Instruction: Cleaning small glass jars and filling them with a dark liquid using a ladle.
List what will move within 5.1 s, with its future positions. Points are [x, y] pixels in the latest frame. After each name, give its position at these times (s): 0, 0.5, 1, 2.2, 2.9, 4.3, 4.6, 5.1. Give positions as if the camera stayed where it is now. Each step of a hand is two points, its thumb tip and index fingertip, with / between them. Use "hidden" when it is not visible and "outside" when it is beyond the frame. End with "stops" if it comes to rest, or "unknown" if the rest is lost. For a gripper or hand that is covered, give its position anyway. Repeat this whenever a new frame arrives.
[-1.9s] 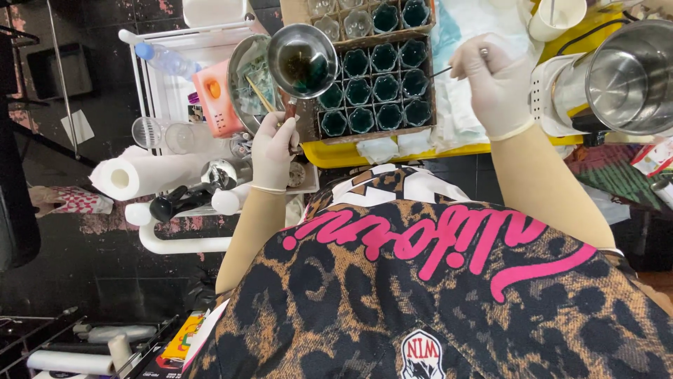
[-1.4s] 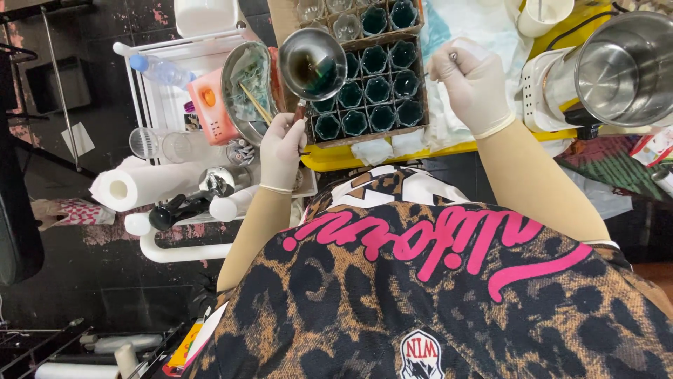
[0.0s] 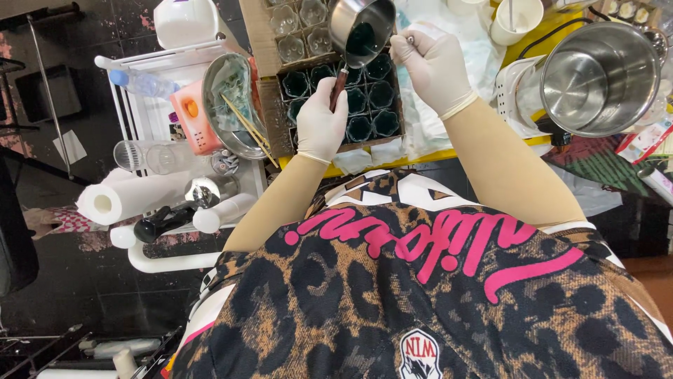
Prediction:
small steel ladle pot with wooden handle: [361, 27] [367, 30] [367, 30] [372, 55] [377, 62] [352, 53] [345, 64] [355, 76]
thin metal stirring rod: [391, 43] [394, 42] [396, 43] [419, 89] [416, 90] [428, 91] [431, 93] [434, 99]
left hand: [345, 93]/[340, 84] [346, 94]/[341, 82] [346, 95]/[342, 82] [349, 117]/[345, 108] [351, 123]/[348, 111] [334, 113]/[335, 108] [326, 126]/[323, 118] [331, 135]/[327, 120]
right hand: [393, 41]/[395, 52] [398, 38]/[398, 51] [401, 38]/[400, 50] [435, 75]/[428, 87] [430, 78]/[425, 88] [453, 80]/[443, 88] [457, 80]/[448, 89] [465, 87]/[454, 96]

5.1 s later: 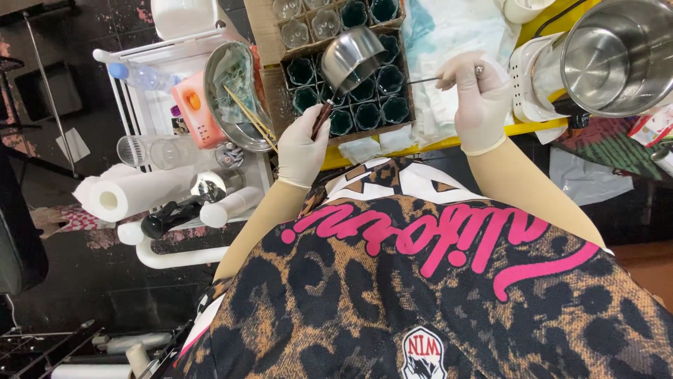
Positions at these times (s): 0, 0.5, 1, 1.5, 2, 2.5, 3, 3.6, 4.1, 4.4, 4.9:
small steel ladle pot with wooden handle: [351, 60] [361, 62] [364, 63] [367, 64] [368, 65] [369, 63] [367, 62] [355, 54] [317, 58] [231, 69] [180, 84]
thin metal stirring rod: [431, 79] [412, 85] [407, 84] [407, 84] [408, 83] [414, 82] [416, 80] [409, 70] [368, 66] [268, 66] [178, 84]
left hand: [328, 122]/[324, 107] [331, 124]/[327, 107] [333, 123]/[328, 107] [334, 123]/[329, 107] [333, 123]/[329, 106] [332, 122]/[329, 104] [330, 121]/[325, 102] [332, 117]/[327, 103] [310, 126]/[307, 117] [239, 138]/[243, 128] [208, 139]/[203, 130]
right hand: [463, 65]/[452, 75] [433, 96]/[425, 99] [423, 90]/[416, 96] [423, 90]/[416, 96] [423, 91]/[417, 97] [431, 91]/[423, 96] [434, 91]/[426, 94] [431, 79]/[421, 84] [399, 59]/[389, 71] [290, 49]/[288, 66] [175, 73]/[176, 79]

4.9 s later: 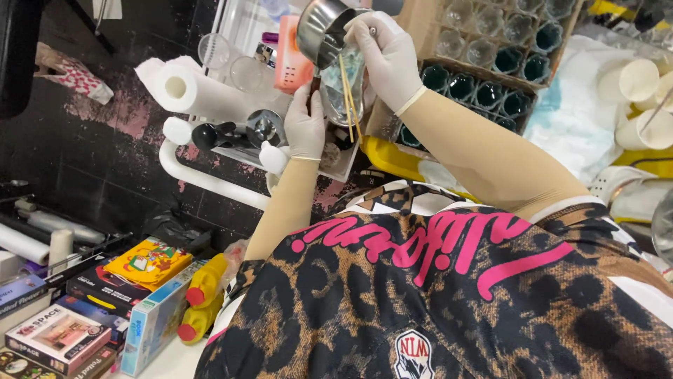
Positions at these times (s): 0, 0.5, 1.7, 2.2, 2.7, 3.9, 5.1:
small steel ladle pot with wooden handle: [327, 32] [321, 29] [314, 29] [421, 47] [499, 115] [527, 127] [521, 124]
thin metal stirring rod: [350, 39] [347, 32] [371, 36] [506, 85] [573, 171] [571, 177] [576, 179]
left hand: [317, 93]/[316, 82] [315, 89]/[311, 77] [307, 79]/[312, 79] [371, 113]/[375, 97] [434, 148]/[440, 133] [461, 150]/[468, 137] [457, 146]/[464, 132]
right hand: [357, 29]/[351, 33] [358, 25]/[352, 34] [394, 28]/[386, 39] [570, 98]/[544, 97] [619, 201]/[593, 192] [608, 202]/[582, 194] [602, 204]/[577, 200]

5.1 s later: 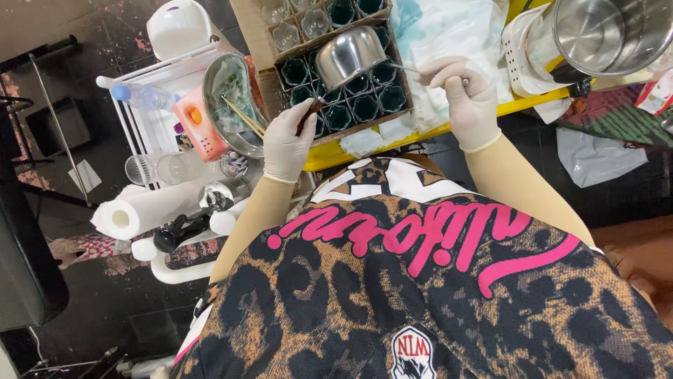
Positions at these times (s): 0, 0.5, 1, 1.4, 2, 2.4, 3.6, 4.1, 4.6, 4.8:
small steel ladle pot with wooden handle: [349, 57] [348, 56] [349, 59] [340, 54] [463, 28] outside outside outside outside outside
thin metal stirring rod: [415, 71] [411, 87] [407, 93] [439, 77] [534, 75] outside outside outside outside outside
left hand: [315, 115]/[311, 100] [313, 115]/[310, 100] [314, 117]/[310, 102] [306, 113]/[311, 108] [374, 93]/[387, 99] [455, 71]/[466, 74] [552, 26]/[536, 47] [548, 29]/[533, 43] outside outside
right hand: [448, 76]/[436, 86] [444, 84]/[435, 97] [433, 93]/[425, 105] [509, 76]/[487, 89] [626, 111]/[587, 111] outside outside outside outside outside

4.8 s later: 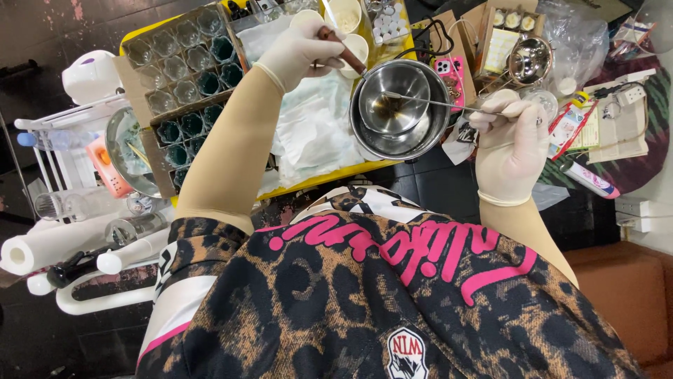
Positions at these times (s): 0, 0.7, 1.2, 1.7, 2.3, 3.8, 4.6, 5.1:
small steel ladle pot with wooden handle: [393, 98] [390, 97] [419, 53] stops
thin metal stirring rod: [454, 106] [456, 107] [473, 98] [450, 64] [256, 57] [249, 0] stops
left hand: [339, 49]/[340, 44] [369, 22]/[373, 18] [325, 37]/[316, 18] [206, 147]/[205, 132] [209, 164]/[206, 154] [226, 168]/[207, 161] [219, 168]/[203, 162] [221, 168]/[203, 162]
right hand: [535, 112]/[507, 120] [538, 114]/[511, 121] [561, 111]/[532, 117] [516, 80]/[489, 87] [262, 47]/[259, 56] outside outside outside

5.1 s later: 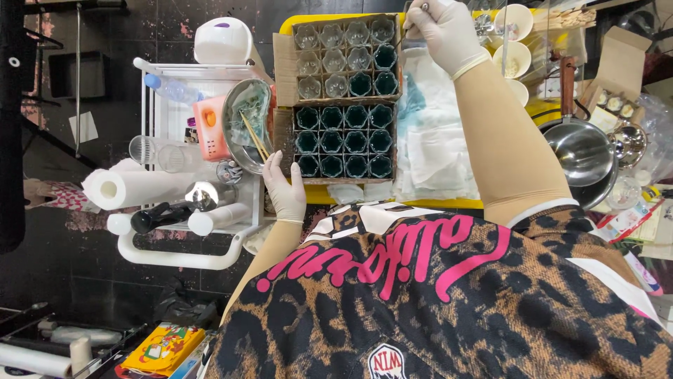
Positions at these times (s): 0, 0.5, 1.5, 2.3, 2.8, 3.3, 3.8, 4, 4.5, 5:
thin metal stirring rod: [406, 29] [409, 28] [418, 29] [421, 28] [415, 31] [413, 32] [412, 43] [408, 46] [405, 47] [401, 46]
right hand: [412, 10]/[409, 20] [416, 6]/[414, 21] outside/[426, 7] outside/[439, 5] [431, 2]/[424, 6] [422, 8]/[416, 10] [421, 14]/[418, 15] [415, 22]/[413, 26] [411, 27]/[409, 28] [405, 23]/[402, 24]

